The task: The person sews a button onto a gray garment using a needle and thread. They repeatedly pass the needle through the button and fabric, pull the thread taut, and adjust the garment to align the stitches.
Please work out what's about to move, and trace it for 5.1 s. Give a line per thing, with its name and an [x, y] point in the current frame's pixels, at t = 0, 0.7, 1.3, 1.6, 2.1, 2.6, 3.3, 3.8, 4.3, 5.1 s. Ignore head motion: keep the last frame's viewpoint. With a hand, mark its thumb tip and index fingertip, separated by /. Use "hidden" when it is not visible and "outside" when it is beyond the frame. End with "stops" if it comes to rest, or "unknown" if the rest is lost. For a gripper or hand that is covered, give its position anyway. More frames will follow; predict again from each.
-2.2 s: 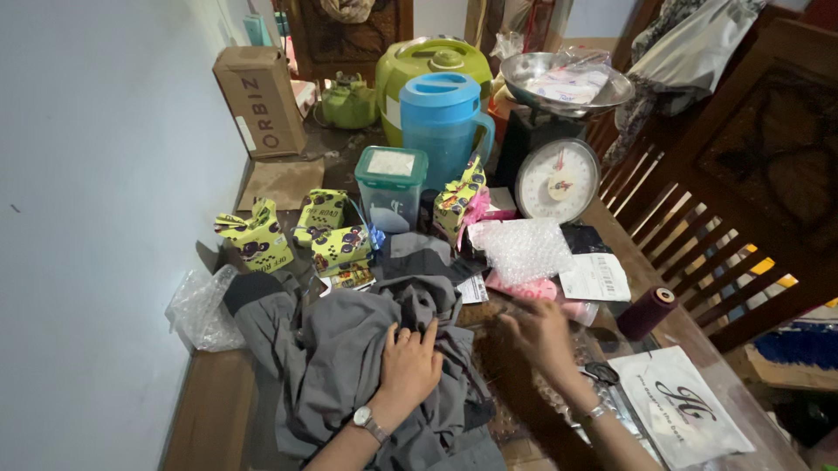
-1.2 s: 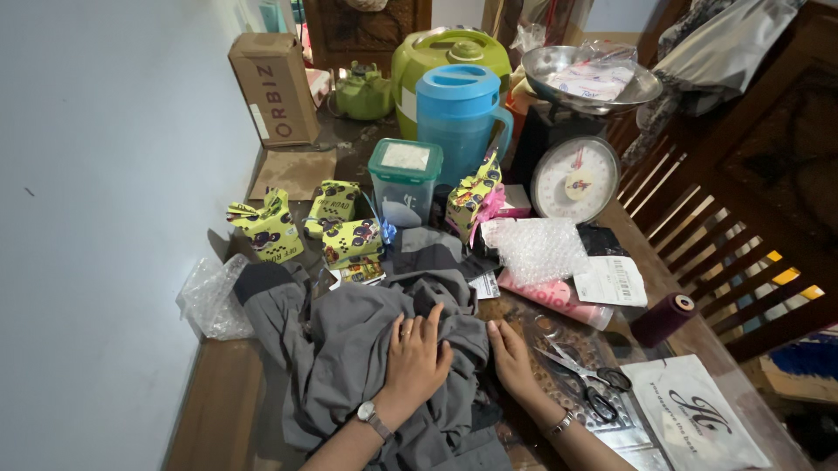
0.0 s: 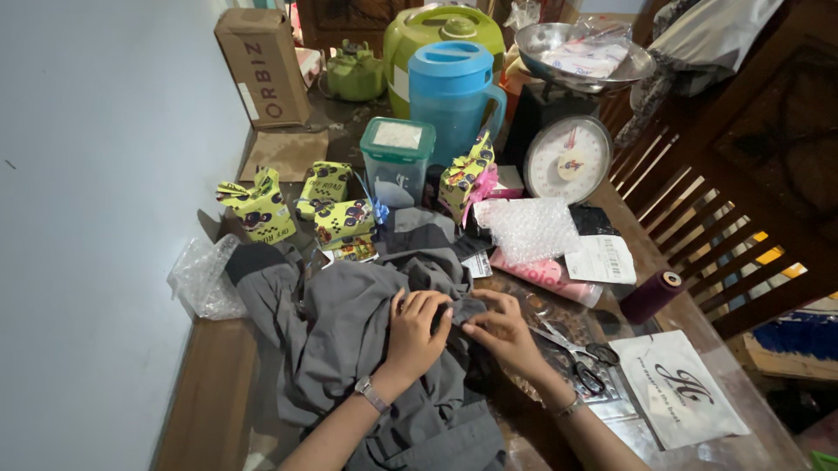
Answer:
sewing needle with thread: hidden [486, 309] [488, 311] [492, 319] [494, 330] [482, 325] [487, 330] [478, 327] [485, 334] [452, 320]
left hand: [450, 312]/[448, 301] [438, 298]/[439, 293] [470, 323]/[470, 316] [497, 344]/[500, 329] [479, 331]/[491, 336] [462, 323]/[476, 328] [467, 329]/[479, 339] [459, 322]/[472, 329] [467, 332]/[480, 341] [448, 323]/[445, 299]
right hand: [466, 333]/[469, 325] [501, 322]/[492, 323] [512, 315]/[497, 308] [503, 319]/[492, 318] [510, 303]/[504, 300] [512, 314]/[517, 294] [503, 319]/[500, 333] [509, 305]/[522, 297] [505, 318]/[492, 325] [525, 298]/[535, 283]

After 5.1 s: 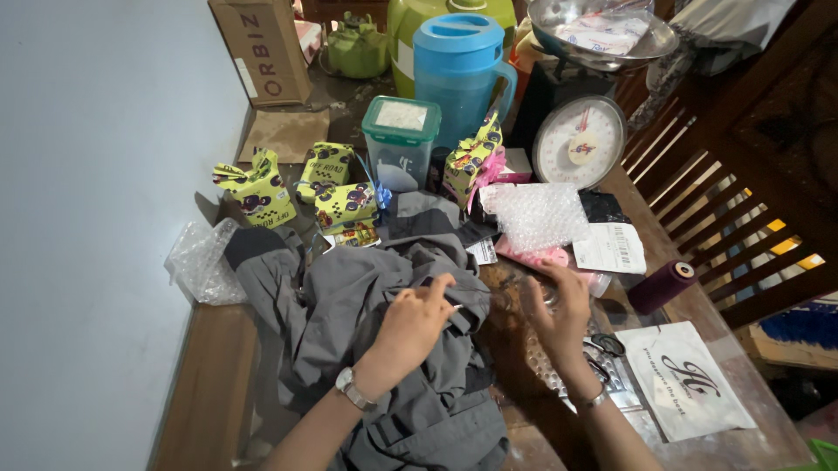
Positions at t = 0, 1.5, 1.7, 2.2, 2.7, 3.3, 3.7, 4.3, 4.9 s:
gray button-up shirt: [369, 331] [375, 297] [372, 290] [370, 283] [369, 287] stops
sewing needle with thread: [457, 306] hidden hidden hidden [467, 286] hidden hidden hidden hidden
left hand: [452, 309]/[449, 285] [451, 288]/[449, 286] [451, 288]/[449, 287] [455, 292]/[468, 268] [455, 292]/[463, 295] [472, 312]/[472, 300] [463, 315]/[474, 292] [462, 318]/[471, 306] [464, 280]/[474, 272]
right hand: [532, 284]/[544, 268] [495, 300]/[499, 290] [495, 304]/[500, 300] [488, 302]/[490, 292] [551, 295]/[538, 296] [492, 338]/[501, 344] [503, 348]/[505, 341] [498, 326]/[506, 310] [491, 323]/[495, 311]

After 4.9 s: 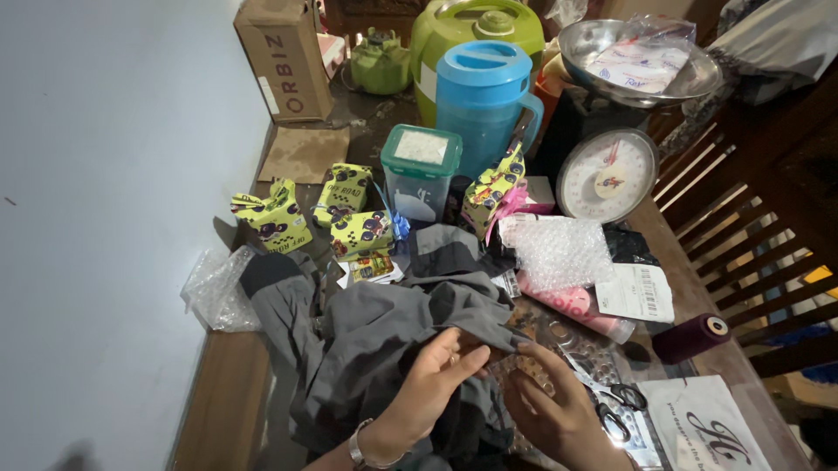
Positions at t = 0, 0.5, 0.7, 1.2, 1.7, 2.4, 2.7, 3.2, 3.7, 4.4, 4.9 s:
left hand: [483, 349]/[494, 335] [483, 380]/[480, 358] [494, 383]/[501, 349] [468, 383]/[514, 359] [495, 378]/[498, 372] [499, 388]/[494, 371] [518, 446]/[493, 427] [485, 352]/[467, 370] [478, 360]/[466, 373] [471, 358]/[456, 377] [485, 364]/[464, 374]
right hand: [510, 390]/[515, 379] [539, 406]/[538, 408] [534, 406]/[531, 399] [526, 413]/[527, 403] [525, 408]/[526, 403] [520, 403]/[522, 398] [519, 384]/[528, 371] [507, 370]/[523, 356] [506, 397]/[504, 383] [513, 399]/[500, 392] [511, 387]/[499, 374]

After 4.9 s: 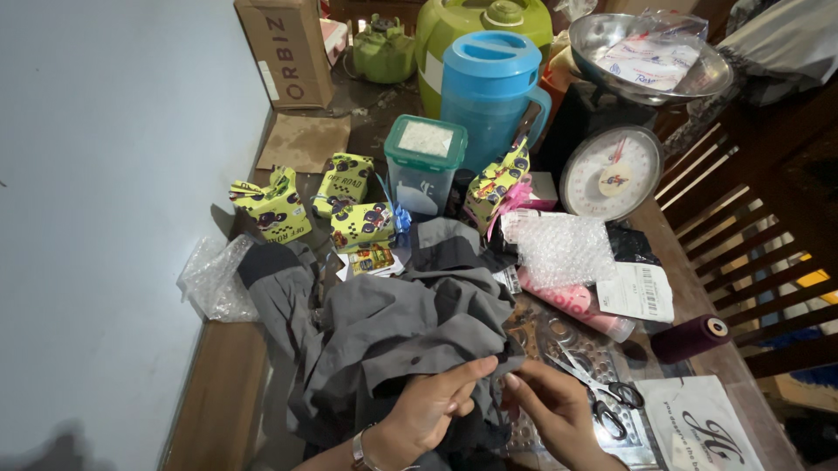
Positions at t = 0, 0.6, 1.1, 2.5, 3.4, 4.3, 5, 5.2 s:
sewing needle with thread: [504, 374] hidden hidden hidden [497, 348] [499, 346] [496, 337] [499, 339]
left hand: [489, 361]/[467, 371] [488, 367]/[483, 366] [490, 369]/[483, 367] [441, 301]/[469, 304] [454, 317]/[484, 312] [451, 317]/[493, 316] [447, 315]/[490, 314] [445, 314]/[487, 314]
right hand: [513, 385]/[501, 371] [516, 384]/[504, 374] [510, 383]/[501, 376] [506, 379]/[501, 366] [508, 360]/[506, 347] [509, 369]/[506, 350] [505, 350]/[504, 338] [506, 354]/[504, 343]

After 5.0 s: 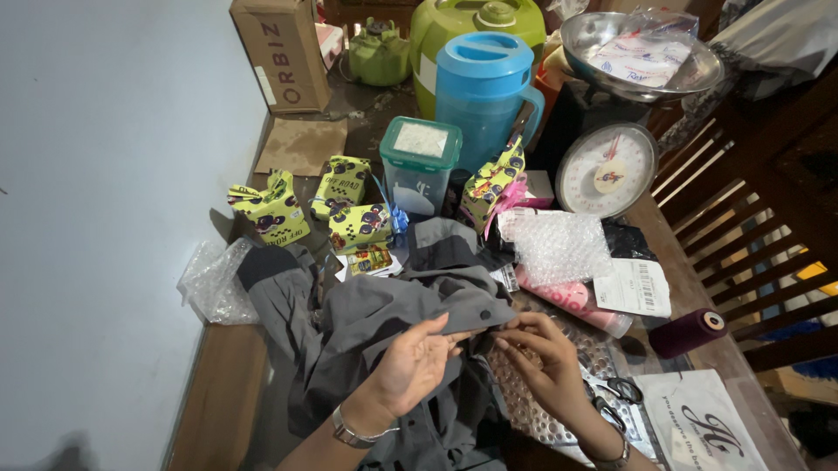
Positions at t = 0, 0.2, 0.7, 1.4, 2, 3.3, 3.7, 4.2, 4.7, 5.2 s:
sewing needle with thread: [492, 335] [495, 337] [497, 333] [462, 379] [491, 364] [531, 350] [528, 350] hidden hidden hidden
left hand: [443, 314]/[485, 312] [440, 313]/[482, 312] [441, 314]/[483, 314] [457, 325]/[478, 325] [483, 352]/[484, 333] [526, 337]/[530, 328] [519, 336]/[519, 324] [515, 336]/[518, 325] [512, 332]/[514, 319] [513, 334]/[518, 326]
right hand: [501, 348]/[500, 336] [502, 352]/[500, 341] [504, 346]/[502, 332] [473, 396]/[467, 385] [500, 369]/[487, 362] [533, 354]/[529, 342] [532, 352]/[525, 336] [529, 353]/[525, 337] [531, 357]/[521, 336] [530, 350]/[519, 336]

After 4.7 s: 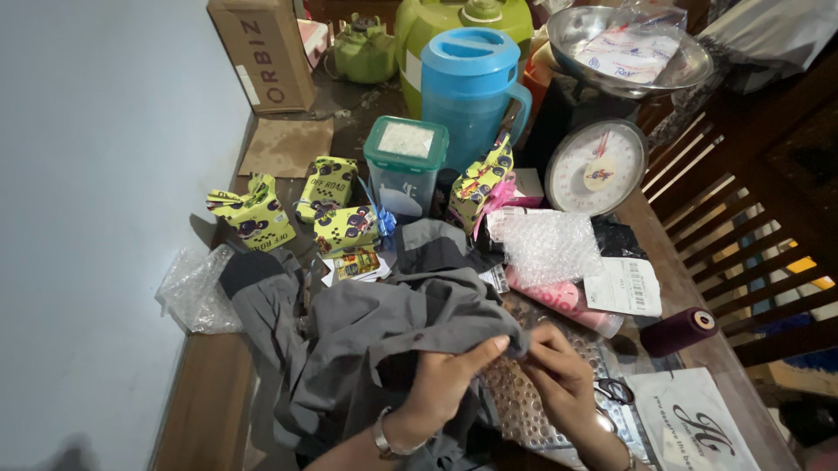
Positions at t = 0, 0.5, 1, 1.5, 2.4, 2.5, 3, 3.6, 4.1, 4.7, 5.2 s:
sewing needle with thread: hidden hidden hidden hidden [517, 344] [519, 343] [533, 331] hidden hidden hidden [509, 329]
left hand: [501, 343]/[504, 330] [502, 346]/[507, 337] [503, 347]/[508, 337] [504, 347]/[510, 335] [508, 351]/[508, 344] [512, 348]/[515, 338] [515, 353]/[516, 339] [477, 304]/[476, 297] [455, 289]/[457, 284] [472, 301]/[474, 295] [494, 327]/[495, 317]
right hand: [522, 365]/[512, 344] [521, 358]/[510, 344] [519, 361]/[509, 342] [519, 356]/[514, 344] [520, 358]/[523, 343] [521, 351]/[527, 340] [563, 357]/[565, 350] [797, 384]/[789, 384] [810, 376]/[812, 371] [657, 325]/[659, 307] [511, 338]/[516, 327]

